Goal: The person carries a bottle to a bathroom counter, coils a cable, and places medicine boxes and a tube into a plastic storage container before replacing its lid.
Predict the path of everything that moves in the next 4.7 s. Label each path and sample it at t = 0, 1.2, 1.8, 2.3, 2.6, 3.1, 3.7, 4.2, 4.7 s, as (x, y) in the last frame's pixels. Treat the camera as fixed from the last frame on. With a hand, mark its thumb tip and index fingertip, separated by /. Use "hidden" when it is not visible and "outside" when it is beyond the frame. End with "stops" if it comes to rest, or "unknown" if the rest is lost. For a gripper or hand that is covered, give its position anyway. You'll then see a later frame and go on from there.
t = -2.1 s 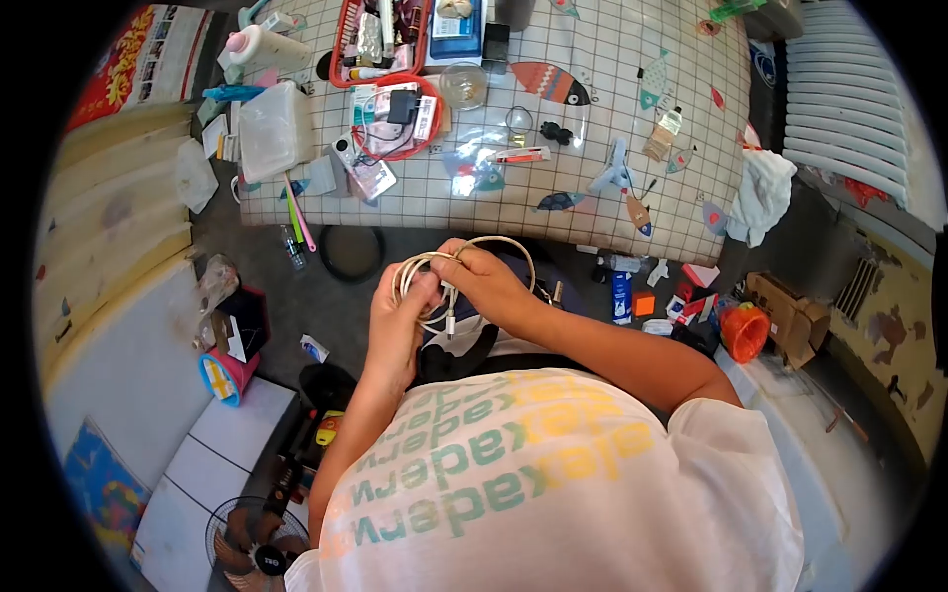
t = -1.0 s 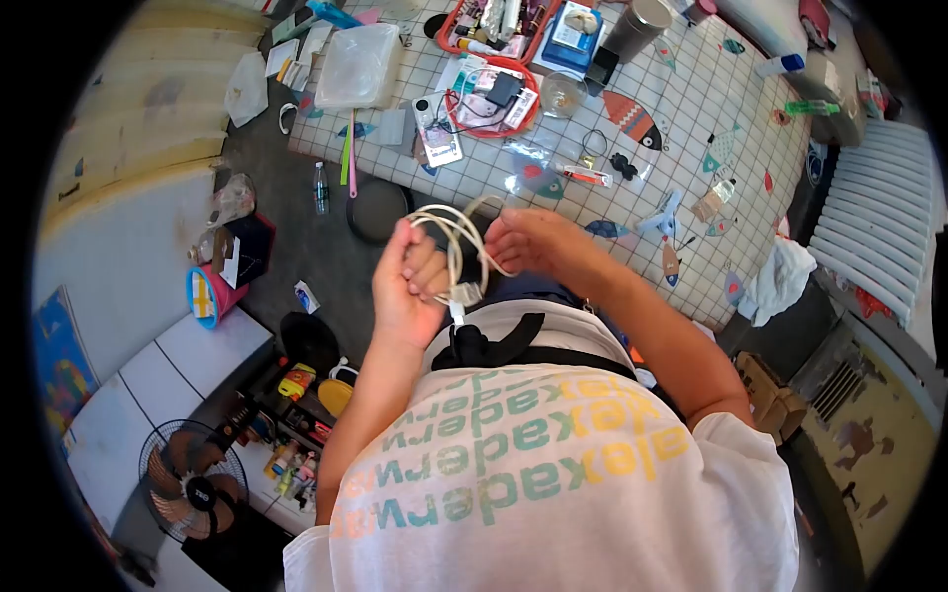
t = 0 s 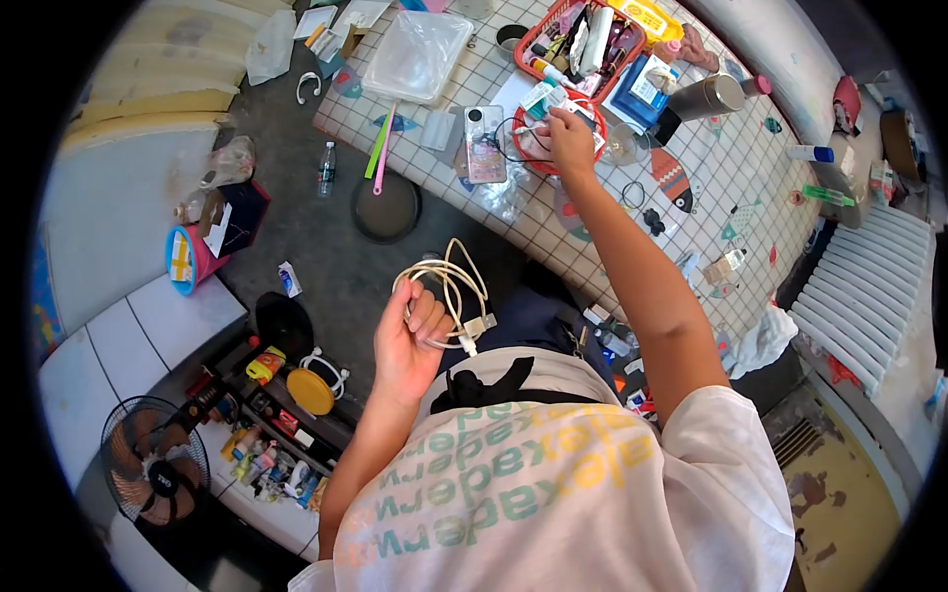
long cream charging cable: (444, 290) (476, 249) (412, 262) (426, 266) (434, 258) (485, 236) (511, 251) (497, 246) (490, 252)
teal and white medicine boxes: (544, 99) (544, 99) (536, 98) (556, 64) (567, 160) (482, 287) (495, 306) (503, 305) (500, 313)
white and red ointment tube: (617, 223) (617, 223) (617, 223) (617, 223) (617, 223) (617, 223) (617, 223) (620, 208) (601, 209)
left hand: (401, 280)/(415, 296) (450, 266)/(468, 266) (411, 278)/(405, 298) (408, 274)/(407, 313) (421, 267)/(438, 283) (499, 282)/(497, 279) (513, 287)/(512, 285) (516, 295)/(512, 291) (513, 301)/(510, 293)
right hand: (553, 120)/(546, 115) (476, 313)/(471, 303) (546, 97)/(534, 79) (565, 83)/(569, 61) (574, 158)/(568, 158) (541, 296)/(544, 288) (627, 237)/(630, 224) (622, 226)/(621, 210) (611, 215)/(611, 213)

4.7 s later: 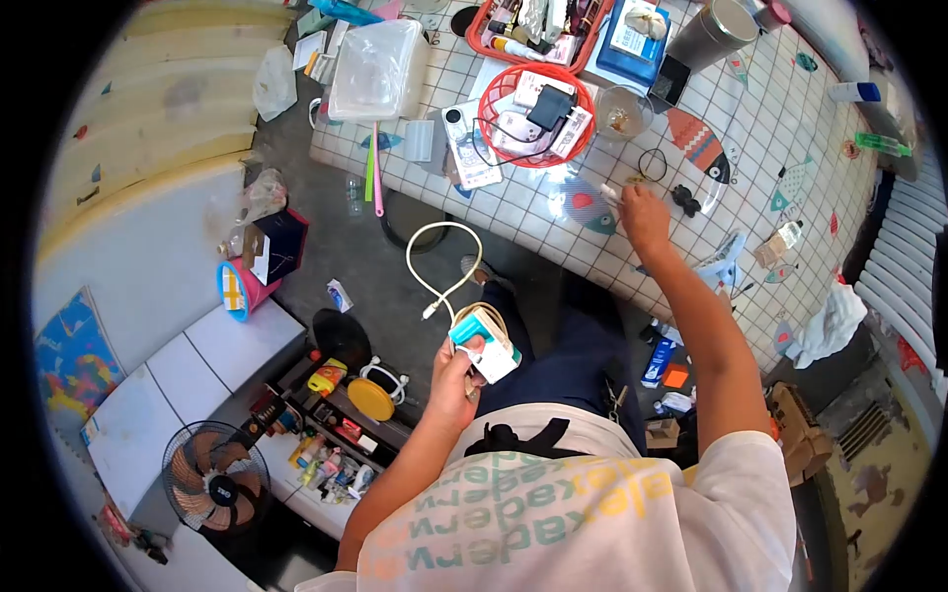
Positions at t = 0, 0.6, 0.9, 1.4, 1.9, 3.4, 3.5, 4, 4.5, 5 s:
long cream charging cable: (449, 284) (406, 287) (381, 291) (355, 318) (349, 326) (340, 322) (337, 330) (314, 349) (276, 394) (223, 363)
teal and white medicine boxes: (484, 343) (463, 361) (435, 374) (399, 379) (393, 385) (401, 387) (399, 378) (340, 398) (285, 434) (223, 389)
white and red ointment tube: (613, 195) (453, 305) (429, 305) (392, 324) (385, 330) (372, 326) (364, 325) (337, 360) (285, 405) (223, 365)
black charger with cord: (550, 107) (550, 107) (550, 107) (538, 109) (526, 109) (384, 266) (378, 277) (340, 316) hidden hidden
left hand: (480, 338)/(480, 327) (479, 356)/(468, 323) (461, 365)/(448, 323) (423, 369)/(415, 338) (417, 374)/(409, 340) (399, 391)/(421, 337) (392, 374)/(413, 334) (376, 392)/(378, 369) (311, 434)/(312, 416) (233, 385)/(243, 366)
right hand: (624, 203)/(625, 200) (489, 331)/(485, 316) (533, 209)/(530, 196) (545, 121)/(522, 105) (531, 129)/(514, 100) (432, 353)/(439, 303) (429, 344)/(435, 308) (346, 391)/(353, 364) (289, 438)/(289, 417) (234, 381)/(231, 369)

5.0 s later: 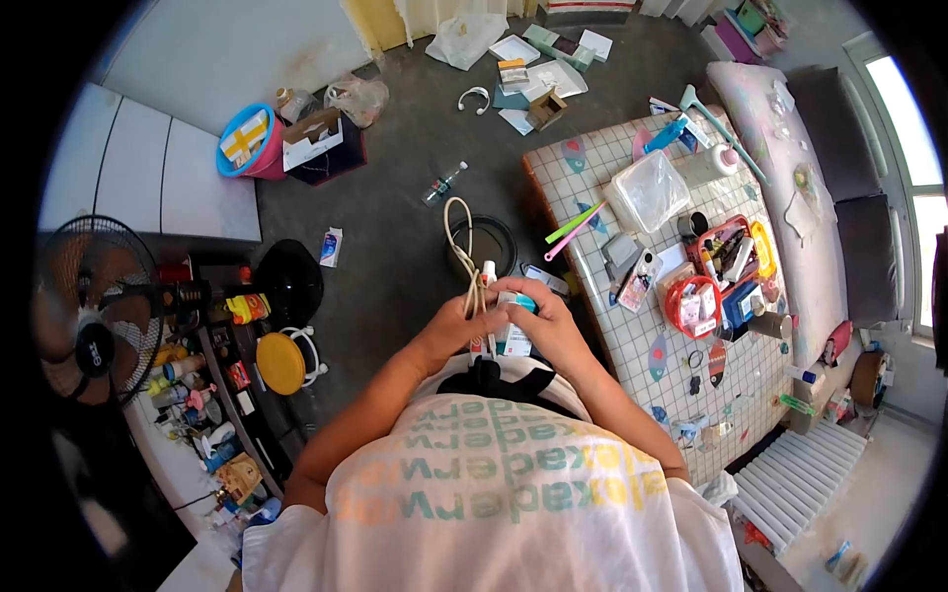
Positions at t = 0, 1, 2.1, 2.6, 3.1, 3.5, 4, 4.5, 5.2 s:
long cream charging cable: (471, 269) (373, 11) outside outside outside outside outside outside outside
teal and white medicine boxes: (517, 315) (376, 27) outside outside outside (779, 3) (791, 1) outside outside
white and red ointment tube: (489, 277) (386, 15) outside outside outside outside outside outside outside
black charger with cord: hidden (380, 11) outside outside outside outside outside outside outside
left hand: (504, 316)/(510, 302) (383, 15)/(399, 19) outside outside outside outside outside outside outside
right hand: (505, 311)/(497, 292) (389, 19)/(385, 18) outside outside outside (783, 5)/(781, 4) (796, 3)/(794, 2) outside outside

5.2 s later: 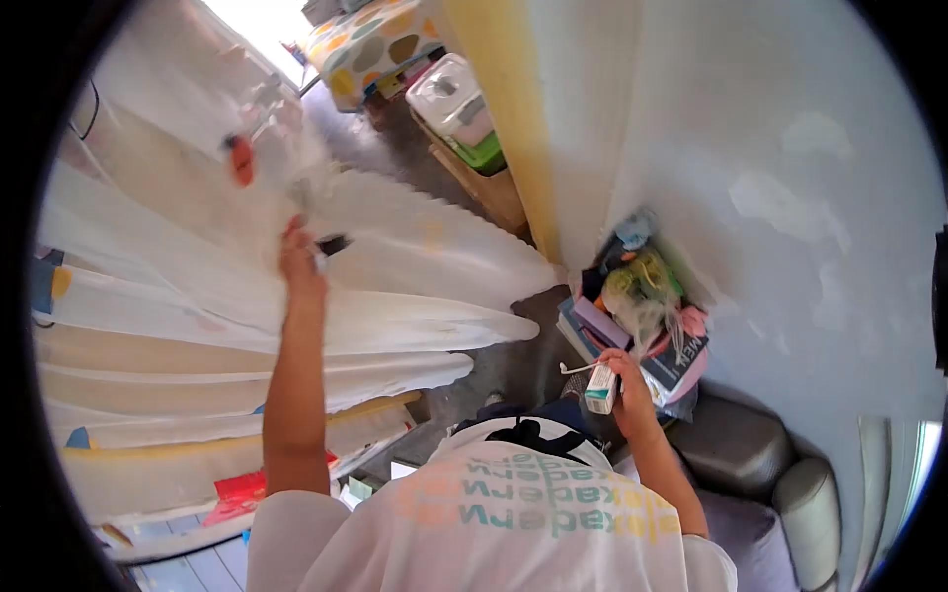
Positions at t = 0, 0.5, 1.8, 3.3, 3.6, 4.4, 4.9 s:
long cream charging cable: (307, 215) (210, 251) (310, 102) (435, 63) (435, 64) (442, 71) (437, 65)
teal and white medicine boxes: (601, 388) (471, 241) (470, 122) (471, 117) (474, 118) (471, 115) (477, 130)
white and red ointment tube: (318, 259) (216, 269) hidden (427, 66) (427, 67) (426, 77) (422, 71)
black charger with cord: (333, 244) (247, 263) (323, 105) hidden hidden hidden hidden
short white cable: (579, 369) (449, 233) hidden hidden hidden hidden hidden
sheer white patterned door curtain: (281, 259) (240, 338) (382, 28) stops
left hand: (293, 231)/(293, 220) (206, 244)/(207, 233) (316, 104)/(318, 104) (428, 75)/(424, 78) stops
right hand: (614, 364)/(604, 361) (473, 215)/(467, 217) (469, 107)/(481, 117) (469, 105)/(484, 114) (469, 106)/(486, 116) (469, 103)/(484, 112) (478, 119)/(492, 126)

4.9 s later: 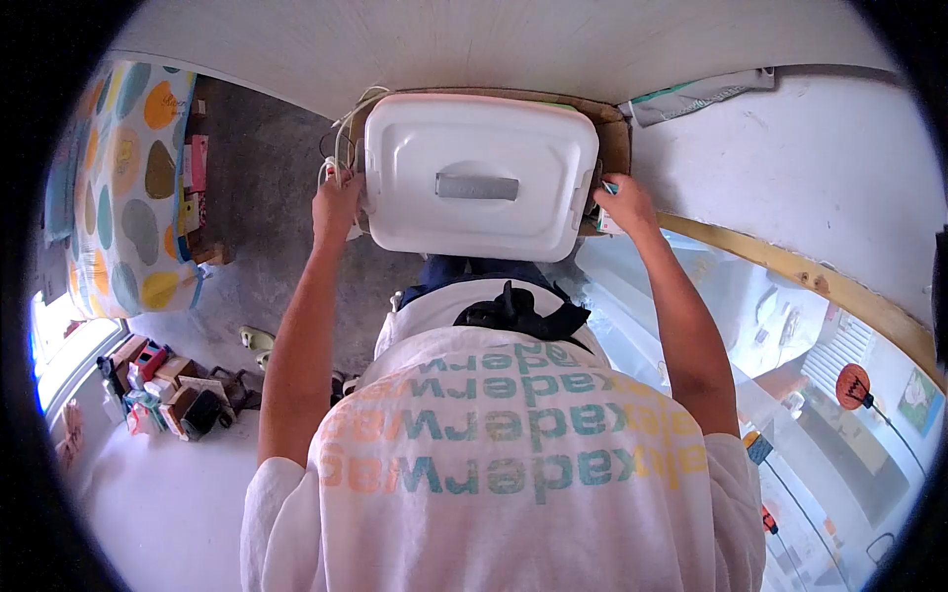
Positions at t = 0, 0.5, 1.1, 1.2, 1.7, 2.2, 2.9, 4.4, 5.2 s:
long cream charging cable: (345, 141) (332, 163) (432, 148) (332, 173) (220, 284) (243, 282) (273, 232) (261, 253) (263, 252)
teal and white medicine boxes: (609, 209) (609, 227) (630, 222) (646, 222) (528, 176) (597, 176) (602, 164) (506, 120) (478, 124)
white and red ointment tube: (332, 175) (343, 181) (429, 160) (353, 171) (240, 301) (256, 292) (293, 256) (280, 281) (282, 275)
black charger with cord: hidden hidden hidden hidden (217, 262) (236, 251) (276, 207) (260, 239) (260, 233)
short white cable: hidden (596, 203) (616, 204) (625, 199) (522, 135) (553, 163) hidden hidden (524, 126)
white container lid with gray handle: (478, 178) (480, 178) (478, 182) (427, 168) (278, 237) (303, 231) (357, 203) (332, 227) (333, 221)
left hand: (358, 177)/(355, 185) (378, 198)/(367, 198) (430, 200)/(422, 180) (372, 210)/(356, 189) (265, 293)/(245, 281) (285, 289)/(268, 275) (321, 260)/(301, 239) (307, 285)/(288, 266) (308, 281)/(290, 262)
right hand: (597, 192)/(603, 182) (606, 196)/(596, 199) (630, 195)/(617, 194) (641, 190)/(627, 187) (524, 141)/(507, 140) (607, 142)/(588, 138) (634, 152)/(615, 146) (524, 139)/(527, 102) (517, 130)/(510, 116)

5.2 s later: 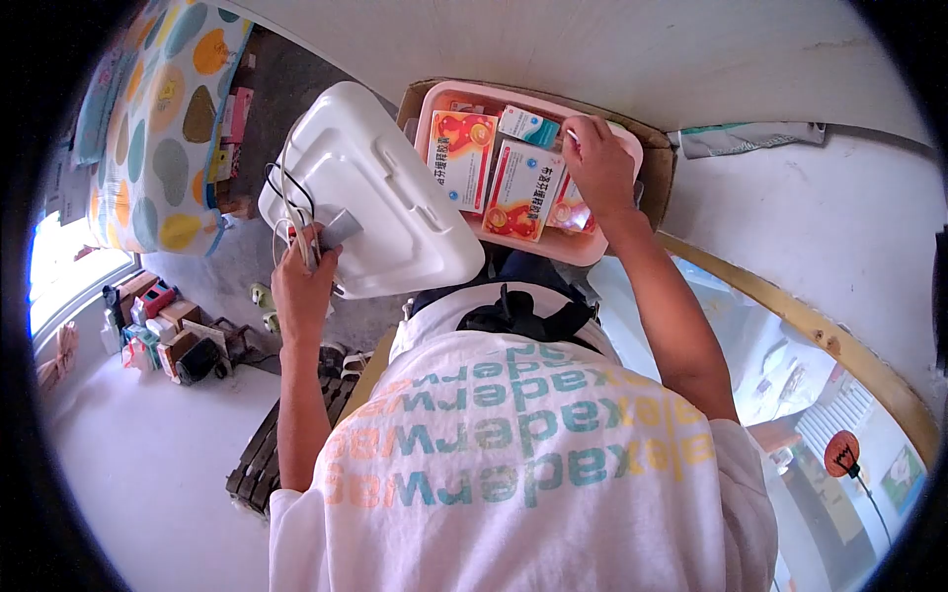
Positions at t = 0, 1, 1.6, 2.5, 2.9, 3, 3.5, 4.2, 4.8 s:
long cream charging cable: (292, 215) (511, 134) (369, 126) (371, 143) (372, 139) (365, 145) (364, 156) (221, 196) (113, 222)
white and red ointment tube: (307, 241) (524, 146) (354, 167) (371, 173) (378, 160) (376, 161) (377, 151) (225, 227) (128, 244)
black charger with cord: (292, 195) (533, 118) hidden hidden hidden hidden hidden (218, 181) (134, 239)
short white cable: (573, 138) (645, 217) (628, 202) (624, 200) (621, 204) (624, 201) (620, 200) (326, 183) (119, 228)
white container lid with gray handle: (367, 197) (540, 175) (516, 178) (511, 174) (503, 171) (498, 171) (493, 170) (495, 162) (106, 233)
left hand: (332, 251)/(317, 230) (516, 175)/(517, 164) (378, 141)/(384, 135) (389, 153)/(391, 156) (410, 167)/(393, 168) (415, 171)/(387, 168) (408, 164)/(395, 161) (238, 214)/(243, 206) (121, 227)/(128, 214)
right hand: (566, 140)/(561, 125) (620, 207)/(639, 202) (601, 197)/(622, 199) (603, 196)/(625, 203) (603, 197)/(622, 198) (603, 198)/(624, 201) (602, 194)/(625, 201) (618, 167)/(643, 173) (112, 175)/(112, 195)

